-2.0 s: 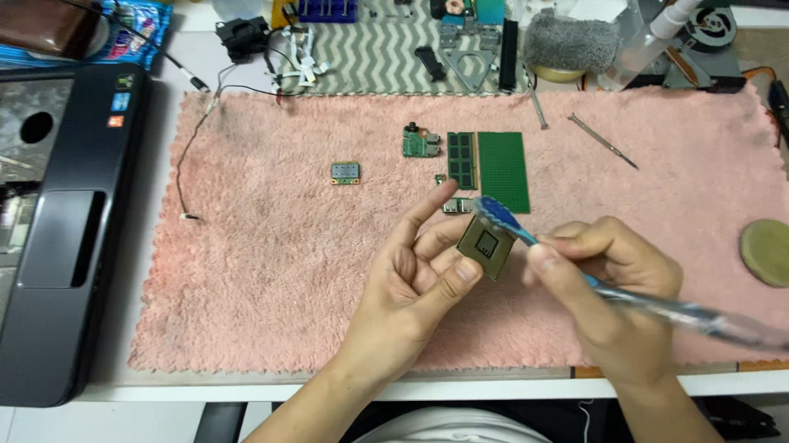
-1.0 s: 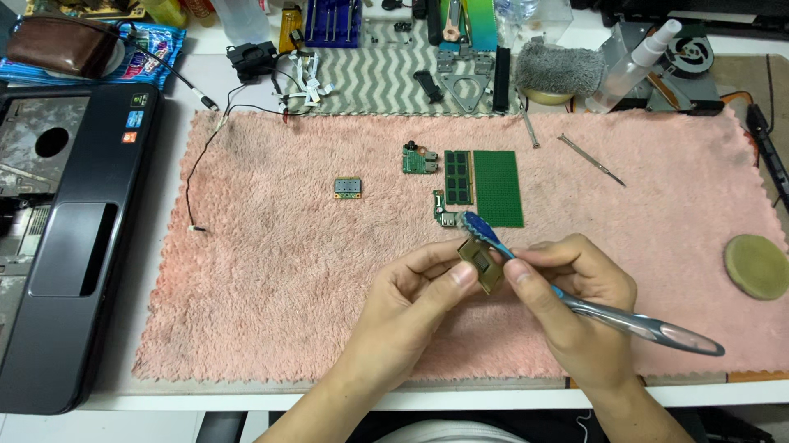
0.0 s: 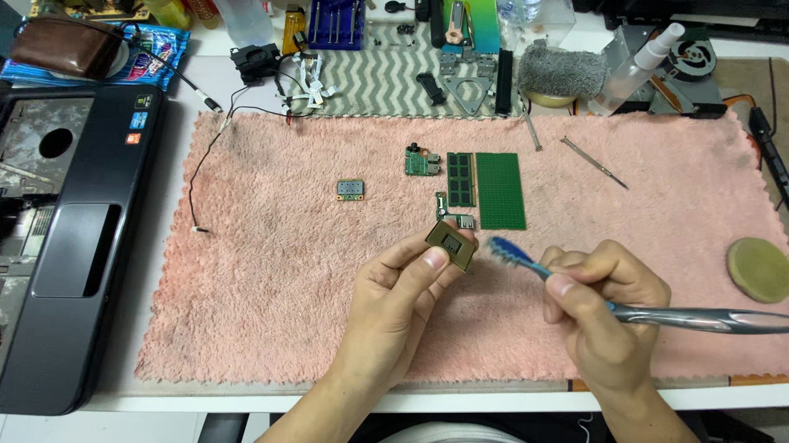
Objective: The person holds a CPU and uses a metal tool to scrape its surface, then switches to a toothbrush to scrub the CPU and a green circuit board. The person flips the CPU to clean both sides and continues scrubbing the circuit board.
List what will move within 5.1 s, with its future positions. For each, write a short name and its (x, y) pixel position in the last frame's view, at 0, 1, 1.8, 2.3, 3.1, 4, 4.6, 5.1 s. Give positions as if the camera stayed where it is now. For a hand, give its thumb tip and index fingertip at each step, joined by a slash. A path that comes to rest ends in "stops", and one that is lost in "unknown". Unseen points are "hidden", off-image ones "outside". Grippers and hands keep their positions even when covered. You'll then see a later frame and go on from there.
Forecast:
square gold CPU chip: (451, 245) (482, 266) (489, 278) (490, 278) (492, 281) (486, 280) (483, 286) (480, 275)
blue and grey toothbrush: (623, 314) (619, 308) (583, 323) (584, 321) (582, 320) (581, 320) (581, 328) (620, 329)
left hand: (441, 255)/(454, 233) (475, 289)/(479, 244) (480, 295)/(490, 255) (482, 294)/(491, 255) (484, 295)/(492, 258) (471, 282)/(495, 272) (462, 276)/(506, 279) (463, 282)/(489, 260)
right hand: (558, 276)/(578, 298) (560, 262)/(565, 253) (530, 270)/(509, 269) (531, 268)/(507, 273) (530, 267)/(509, 274) (531, 268)/(506, 280) (542, 276)/(512, 288) (564, 263)/(575, 250)

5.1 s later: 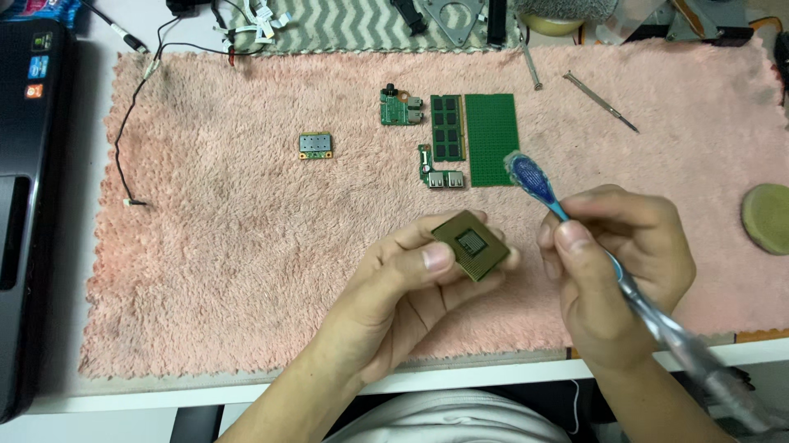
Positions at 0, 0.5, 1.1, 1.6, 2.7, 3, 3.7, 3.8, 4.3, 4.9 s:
square gold CPU chip: (471, 244) (496, 258) (486, 251) (459, 254) (475, 266) (460, 266) (472, 277) (470, 276) (413, 243) (474, 280)
blue and grey toothbrush: (635, 299) (648, 284) (646, 289) (618, 284) (584, 267) (588, 265) (609, 275) (594, 282) (587, 284) (594, 290)
left hand: (450, 254)/(481, 224) (495, 307)/(485, 227) (472, 274)/(467, 231) (456, 277)/(436, 248) (471, 292)/(443, 261) (455, 292)/(435, 253) (467, 300)/(447, 252) (466, 300)/(442, 252) (412, 266)/(397, 218) (472, 304)/(451, 250)
right hand: (570, 224)/(583, 207) (579, 235)/(573, 217) (573, 241)/(572, 216) (553, 247)/(552, 221) (516, 259)/(498, 244) (512, 254)/(494, 242) (532, 273)/(504, 248) (512, 275)/(490, 258) (512, 275)/(491, 248) (525, 285)/(485, 250)

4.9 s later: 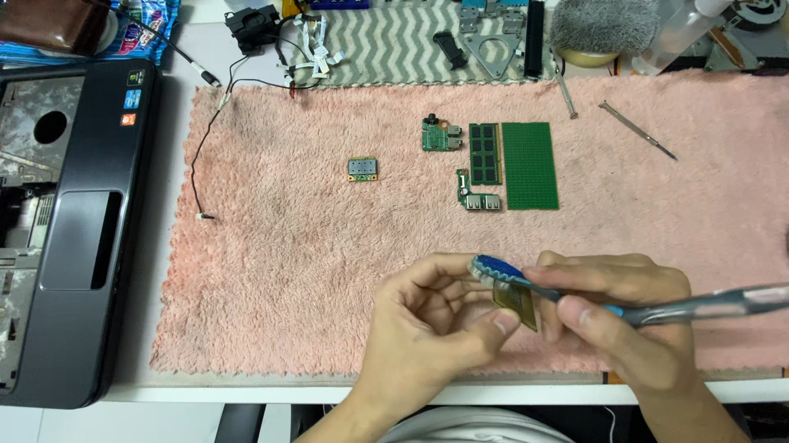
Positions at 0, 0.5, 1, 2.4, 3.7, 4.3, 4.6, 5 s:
square gold CPU chip: (514, 300) (447, 254) (454, 251) (484, 270) (448, 251) (447, 251) (450, 251) (460, 257)
blue and grey toothbrush: (634, 315) (622, 322) (643, 314) (626, 329) (611, 318) (607, 320) (609, 321) (606, 327)
left hand: (512, 323)/(491, 271) (444, 273)/(436, 232) (449, 270)/(435, 235) (489, 299)/(466, 258) (448, 274)/(420, 247) (444, 272)/(423, 247) (448, 273)/(426, 248) (459, 280)/(438, 251)
right hand: (565, 308)/(526, 272) (553, 312)/(524, 273) (582, 303)/(548, 276) (560, 318)/(533, 276) (554, 309)/(516, 280) (552, 312)/(514, 280) (551, 313)/(514, 282) (542, 321)/(513, 272)

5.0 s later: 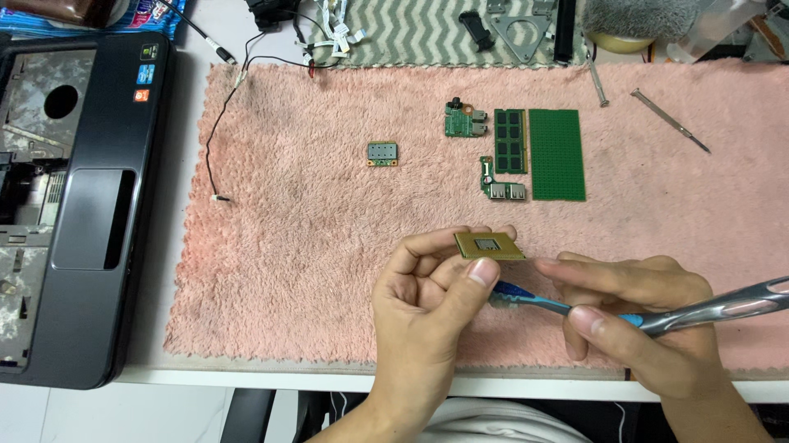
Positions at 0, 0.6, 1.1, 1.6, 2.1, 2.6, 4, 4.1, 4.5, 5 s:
blue and grey toothbrush: (644, 322) (645, 322) (644, 323) (645, 323) (639, 306) (643, 302) (587, 277) stops
long silver precision screwdriver: (671, 121) (671, 121) (671, 121) (671, 121) (671, 121) (671, 121) (641, 118) (631, 121) (542, 163) (538, 172)
left hand: (489, 270)/(465, 239) (497, 277)/(473, 245) (495, 281)/(473, 240) (494, 280)/(472, 237) (477, 262)/(464, 243) (480, 262)/(464, 243) (477, 253)/(464, 236) (480, 254)/(465, 236) (484, 264)/(460, 245) (490, 268)/(467, 250)
right hand: (573, 315)/(543, 263) (576, 313)/(543, 261) (570, 317)/(539, 269) (572, 315)/(535, 271) (571, 292)/(536, 259) (574, 289)/(537, 261) (612, 178)/(589, 110) (595, 185)/(586, 142) (530, 203)/(519, 176) (525, 220)/(508, 181)

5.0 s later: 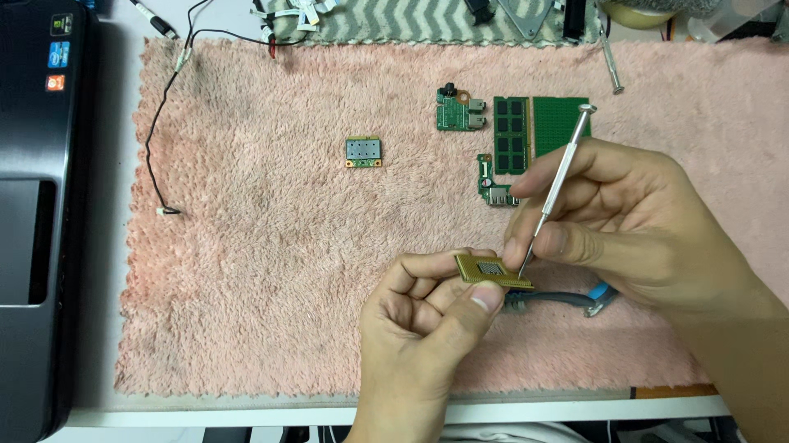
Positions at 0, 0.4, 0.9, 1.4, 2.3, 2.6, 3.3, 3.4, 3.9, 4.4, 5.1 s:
right hand: (534, 244)/(514, 195) (529, 249)/(512, 198) (531, 253)/(511, 203) (528, 253)/(512, 209) (526, 258)/(517, 222) (526, 261)/(518, 225) (536, 251)/(528, 218) (537, 253)/(527, 217) (536, 254)/(527, 220) (536, 253)/(527, 219) (531, 259)/(526, 225)

